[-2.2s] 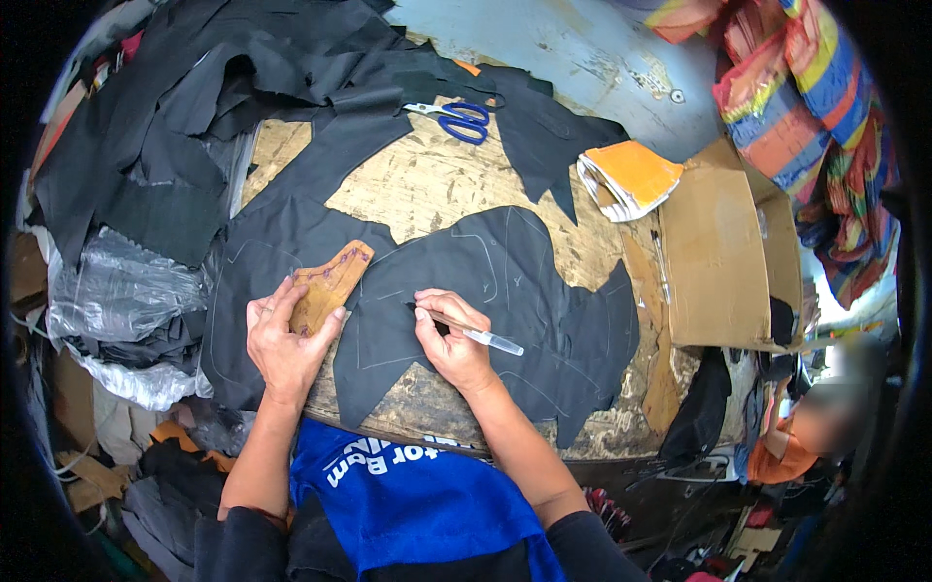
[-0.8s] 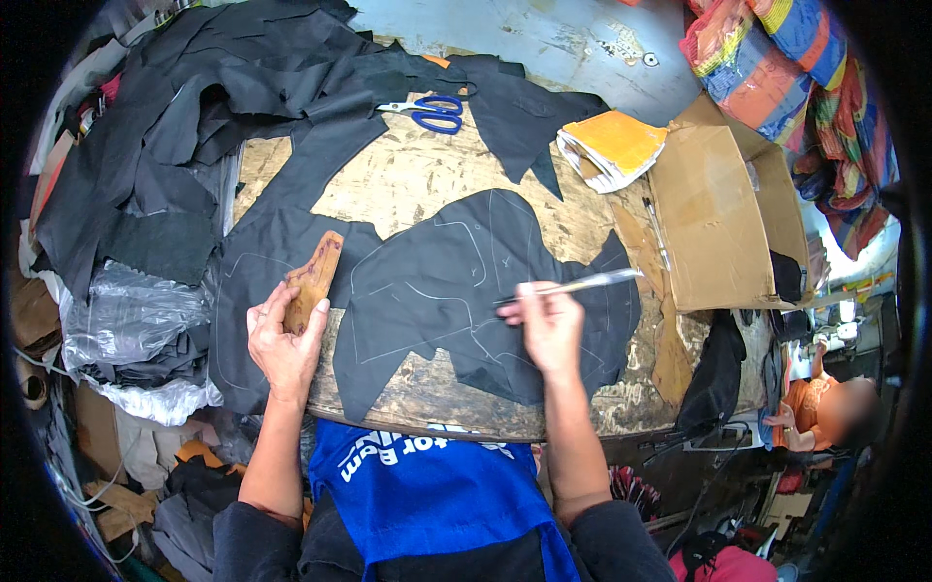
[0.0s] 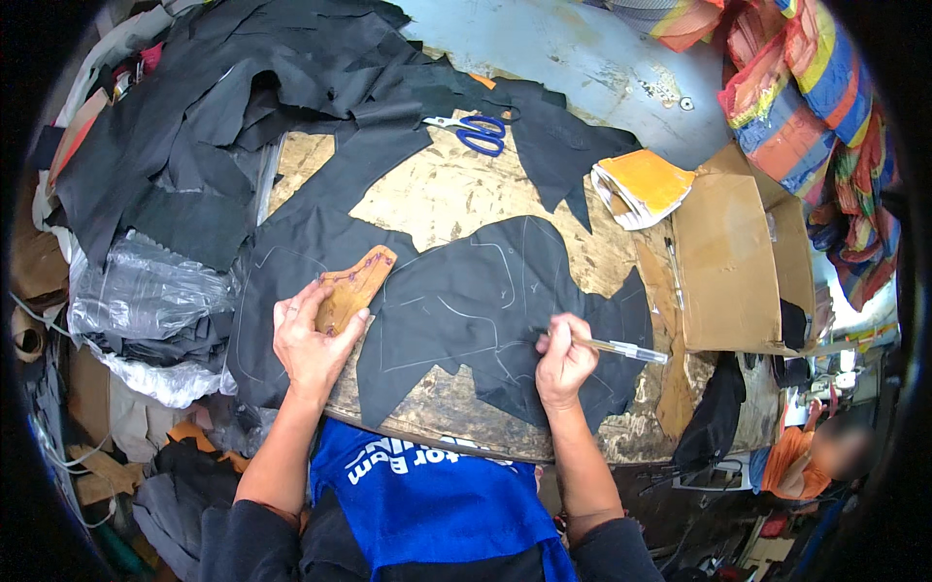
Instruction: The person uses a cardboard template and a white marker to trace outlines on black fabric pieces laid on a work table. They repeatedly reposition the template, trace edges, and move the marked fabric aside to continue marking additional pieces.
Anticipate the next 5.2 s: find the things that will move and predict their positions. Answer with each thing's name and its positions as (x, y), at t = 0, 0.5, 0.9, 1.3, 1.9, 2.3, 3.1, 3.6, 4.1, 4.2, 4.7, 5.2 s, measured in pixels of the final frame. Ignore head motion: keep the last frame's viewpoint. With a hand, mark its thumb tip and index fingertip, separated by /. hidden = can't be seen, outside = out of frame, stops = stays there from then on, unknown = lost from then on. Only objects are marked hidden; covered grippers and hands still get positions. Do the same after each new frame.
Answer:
white marker pen: (603, 345) (496, 310) (503, 305) (487, 310) (628, 378) (603, 414) (608, 434) (614, 437) (640, 409) (621, 436) (752, 459) (665, 333)
jagged black fabric piece: (488, 349) (488, 349) (488, 349) (488, 349) (488, 349) (495, 354) (493, 359) (498, 356) (511, 353) (520, 350) (777, 375) hidden
left hand: (358, 317)/(328, 291) (362, 317)/(329, 292) (361, 317)/(329, 291) (357, 318)/(327, 293) (345, 310)/(322, 291) (283, 286)/(293, 273) (394, 390)/(364, 322) (359, 355)/(363, 331) (387, 376)/(387, 338) (419, 405)/(428, 365) (354, 331)/(342, 276) (316, 297)/(280, 253)
right hand: (546, 323)/(542, 320) (444, 304)/(444, 305) (451, 300)/(447, 305) (438, 307)/(441, 306) (622, 339)/(625, 331) (594, 387)/(627, 375) (589, 414)/(617, 394) (605, 398)/(624, 390) (626, 375)/(640, 359) (593, 395)/(615, 373) (787, 383)/(803, 403) (676, 312)/(690, 322)

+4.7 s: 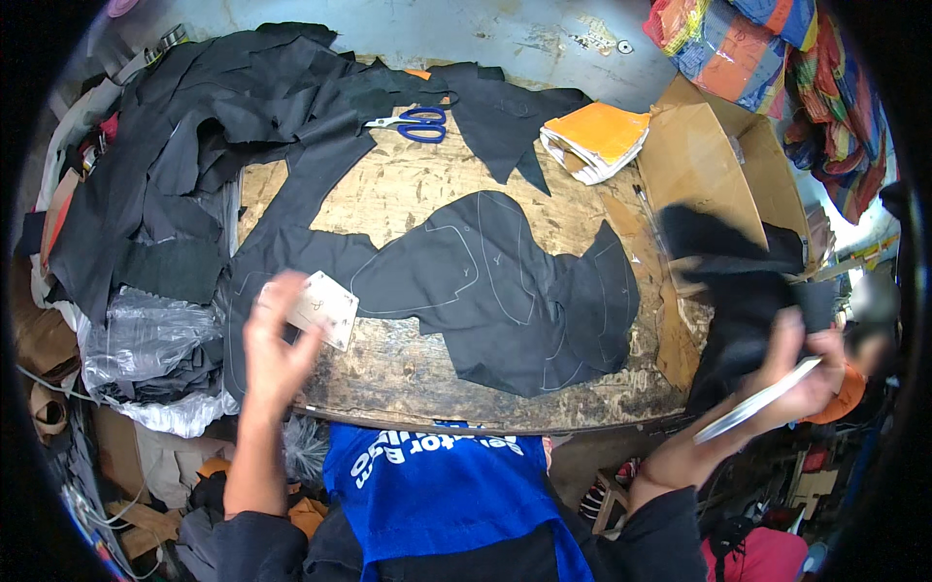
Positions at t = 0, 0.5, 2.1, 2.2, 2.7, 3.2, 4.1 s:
cardboard template: (323, 307) (318, 306) (492, 346) (492, 341) (496, 350) (487, 299) (491, 340)
white marker pen: (757, 400) (648, 281) (523, 419) (524, 416) (527, 425) (518, 409) (533, 372)
left hand: (329, 334)/(309, 286) (297, 312)/(258, 278) (460, 335)/(446, 300) (460, 334)/(447, 298) (460, 345)/(451, 302) (465, 340)/(450, 342) (479, 397)/(481, 365)
right hand: (781, 310)/(803, 329) (655, 258)/(672, 265) (498, 411)/(522, 399) (499, 410)/(522, 400) (506, 416)/(520, 415) (523, 389)/(535, 387) (522, 366)/(539, 359)

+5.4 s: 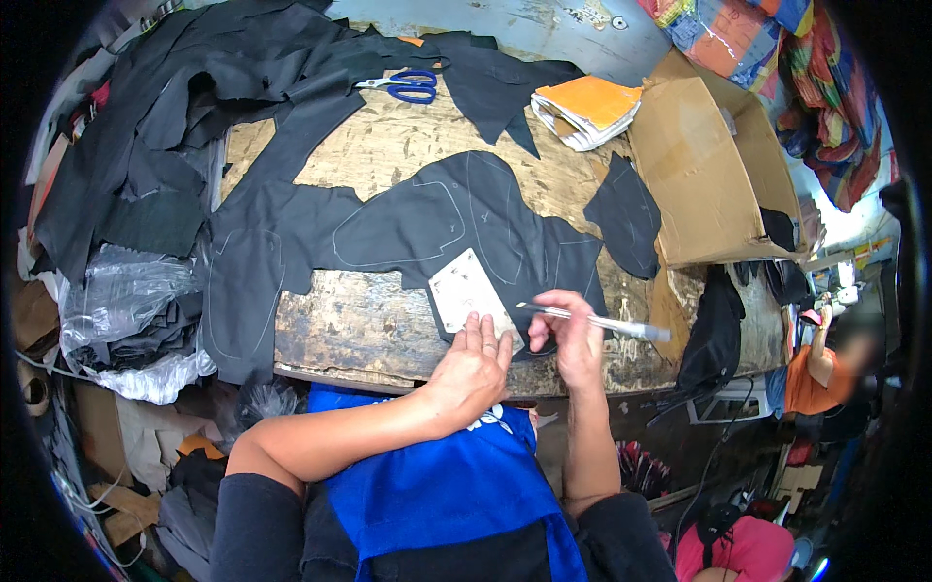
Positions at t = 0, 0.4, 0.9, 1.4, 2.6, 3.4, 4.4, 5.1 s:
white marker pen: (594, 320) (497, 302) (467, 265) (507, 228) (532, 333) (551, 355) (565, 350) (533, 314)
left hand: (501, 389)/(498, 332) (508, 405)/(488, 353) (509, 401)/(501, 340) (514, 358)/(498, 321) (447, 351)/(491, 283) (448, 356)/(484, 327) (454, 360)/(488, 343) (457, 364)/(488, 343)
right hand: (565, 301)/(538, 309) (458, 330)/(461, 324) (433, 294)/(445, 292) (465, 248)/(472, 249) (477, 335)/(483, 331) (506, 352)/(513, 349) (523, 348)/(527, 347) (509, 316)/(514, 315)

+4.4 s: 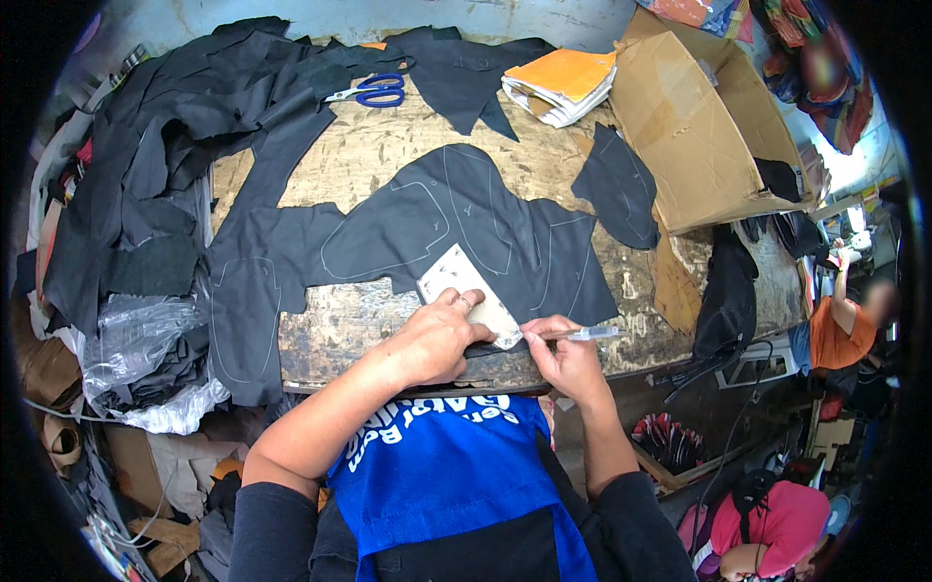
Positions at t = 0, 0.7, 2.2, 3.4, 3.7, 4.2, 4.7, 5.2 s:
cardboard template: (466, 292) (464, 292) (409, 366) (471, 304) (472, 304) (417, 241) (400, 241) (444, 259)
white marker pen: (568, 335) (530, 302) (522, 294) hidden hidden hidden (589, 290) (513, 313)
left hand: (456, 357)/(489, 336) (459, 361)/(489, 336) (411, 411)/(399, 363) (469, 346)/(467, 312) (469, 346)/(466, 308) (395, 275)/(414, 265) (396, 271)/(400, 255) (443, 297)/(440, 278)
right hand: (525, 337)/(529, 336) (505, 307)/(511, 306) (466, 294)/(467, 295) outside outside (515, 455)/(520, 428) (574, 270)/(595, 261) (458, 296)/(485, 266)

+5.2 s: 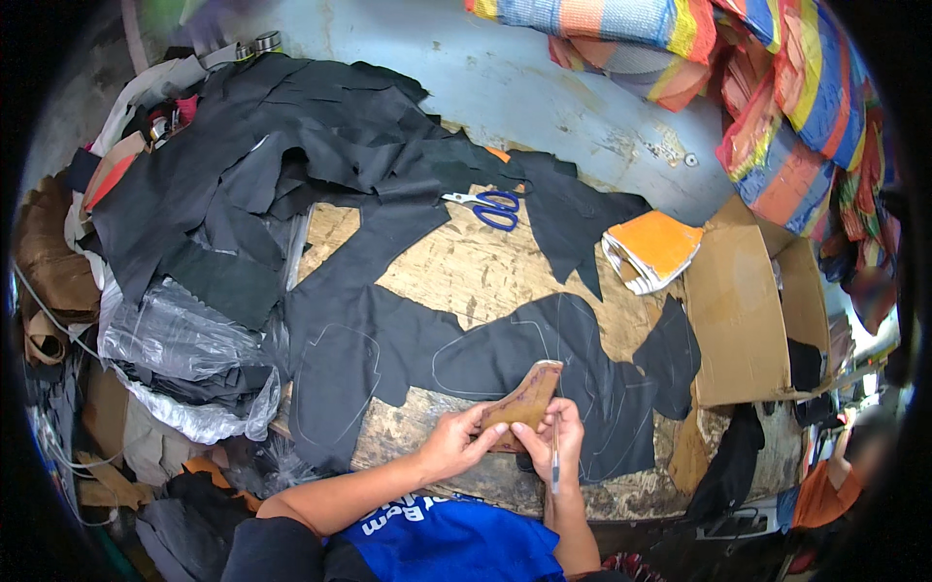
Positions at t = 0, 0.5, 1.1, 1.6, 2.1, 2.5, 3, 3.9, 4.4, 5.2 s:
cardboard template: (524, 403) (592, 394) (617, 419) (617, 419) (617, 419) (617, 419) (613, 409) (603, 312) (624, 367) (527, 441)
white marker pen: (555, 454) (593, 437) (565, 458) (642, 485) (604, 502) (625, 490) (583, 425) (595, 371) (618, 416) (534, 453)
large black fabric piece with outlines: (510, 354) (510, 354) (510, 354) (510, 354) (510, 354) (510, 354) (510, 354) (518, 297) (525, 288) (525, 288)
long black fabric strip: (376, 244) (369, 238) (477, 373) (505, 387) (485, 429) (506, 446) (504, 449) (490, 374) (452, 395) (443, 413)
left hand: (502, 425)/(502, 407) (354, 249)/(329, 240) (457, 346)/(457, 309) (385, 349)/(378, 306) (379, 409)/(352, 374) (378, 436)/(374, 403) (424, 411)/(451, 393) (412, 327)/(412, 295) (364, 358)/(380, 323) (429, 428)/(445, 416)
right hand: (514, 428)/(544, 408) (585, 413)/(613, 407) (531, 438)/(550, 374) (605, 442)/(637, 430) (586, 471)/(608, 465) (621, 457)/(639, 450) (576, 414)/(609, 405) (588, 327)/(603, 328) (605, 377)/(621, 370) (518, 437)/(536, 411)

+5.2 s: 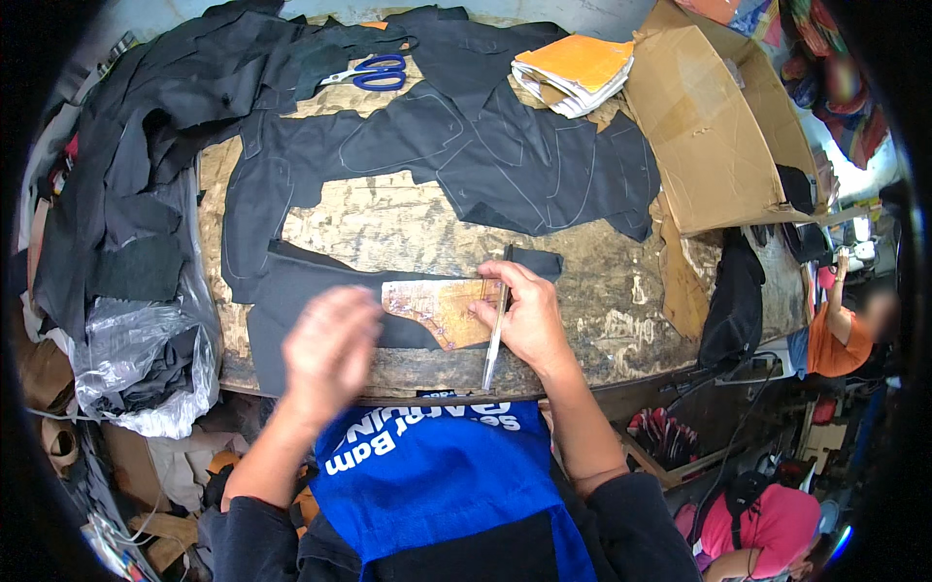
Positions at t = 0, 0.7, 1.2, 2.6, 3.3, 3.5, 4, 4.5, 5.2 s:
cardboard template: (444, 308) (459, 310) (425, 306) (391, 303) (463, 313) (467, 315) (446, 309) (355, 330) (284, 310)
white marker pen: (497, 323) (536, 327) (522, 300) (464, 273) (558, 341) (560, 368) (568, 347) (550, 351) (561, 365)
left hand: (363, 328)/(370, 308) (457, 352)/(459, 328) (487, 383)/(478, 345) (485, 381)/(482, 346) (462, 335)/(488, 313) (463, 336)/(491, 313) (451, 360)/(466, 321) (321, 360)/(321, 344) (255, 328)/(250, 318)
right hand: (473, 309)/(483, 273) (507, 310)/(523, 288) (457, 321)/(462, 316) (423, 275)/(432, 273) (520, 307)/(527, 311) (512, 345)/(519, 347) (499, 339)/(499, 337) (495, 337)/(500, 334) (508, 336)/(511, 333)

